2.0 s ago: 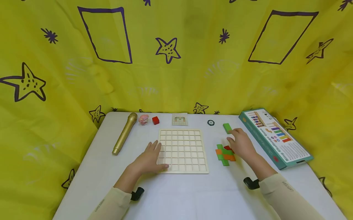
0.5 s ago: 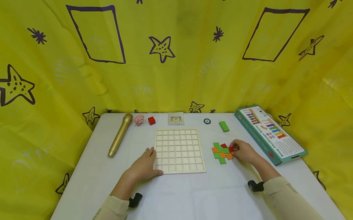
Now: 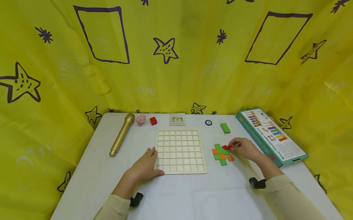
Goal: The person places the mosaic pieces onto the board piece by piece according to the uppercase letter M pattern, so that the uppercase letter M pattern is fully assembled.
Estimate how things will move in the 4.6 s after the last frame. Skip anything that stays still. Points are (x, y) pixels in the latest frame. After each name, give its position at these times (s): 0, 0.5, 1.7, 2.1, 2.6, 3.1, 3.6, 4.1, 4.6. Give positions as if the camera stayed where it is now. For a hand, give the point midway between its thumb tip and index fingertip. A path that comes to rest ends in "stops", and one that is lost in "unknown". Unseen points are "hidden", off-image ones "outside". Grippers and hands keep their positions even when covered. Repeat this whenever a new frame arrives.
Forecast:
red quarter-circle mosaic piece: (228, 148) (210, 138) (180, 137) (174, 139) (168, 141) stops
right hand: (232, 148) (214, 138) (183, 136) (177, 137) (170, 140) (169, 142) (168, 144) (170, 142) (181, 141)

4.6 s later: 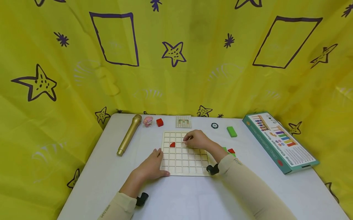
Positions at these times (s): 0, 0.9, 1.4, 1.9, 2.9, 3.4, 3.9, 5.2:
green square mosaic piece: (232, 156) (232, 156) (232, 156) (232, 156) (232, 155) (231, 153) (226, 145) (197, 140)
right hand: (187, 143) (216, 146) (226, 151) (233, 155) (235, 157) (235, 153) (226, 146) (201, 139)

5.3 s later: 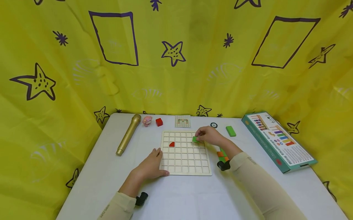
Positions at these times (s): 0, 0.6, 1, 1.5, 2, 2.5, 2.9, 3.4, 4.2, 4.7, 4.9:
green square mosaic piece: (195, 139) (186, 141) (182, 142) (179, 143) stops
right hand: (198, 138) (189, 140) (185, 140) (182, 142) (181, 144) (181, 145) (181, 145) (189, 143) (207, 147) (218, 151) (222, 153)

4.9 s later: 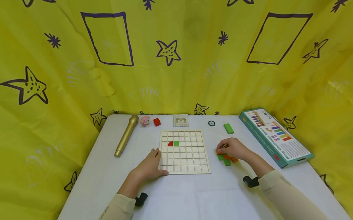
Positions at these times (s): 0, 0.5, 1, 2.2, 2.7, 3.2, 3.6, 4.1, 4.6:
orange square mosaic piece: (234, 159) (234, 159) (234, 159) (235, 159) (233, 156) (228, 149) (218, 144) (209, 141) (199, 140)
right hand: (220, 151) (227, 154) (232, 157) (237, 160) (237, 157) (231, 149) (220, 144) (211, 141) (202, 139)

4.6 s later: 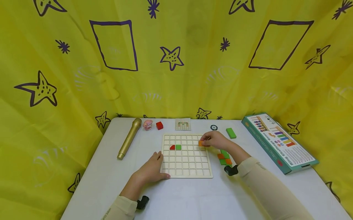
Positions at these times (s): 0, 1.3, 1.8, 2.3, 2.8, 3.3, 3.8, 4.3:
orange square mosaic piece: (201, 144) (187, 145) (185, 147) stops
right hand: (204, 143) (190, 145) (187, 146) (188, 147) (188, 147) (193, 146) (204, 144) (213, 144)

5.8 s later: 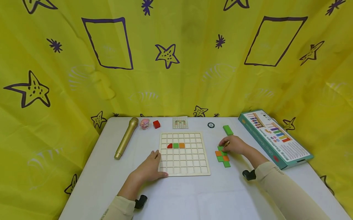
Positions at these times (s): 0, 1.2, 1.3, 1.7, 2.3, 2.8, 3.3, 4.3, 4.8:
green square mosaic piece: (221, 148) (219, 145) (218, 145) (214, 142) (208, 140) (203, 140) (197, 140) (189, 143) (188, 145)
right hand: (223, 149) (221, 145) (220, 145) (217, 142) (210, 139) (205, 138) (200, 139) (193, 143) (190, 144)

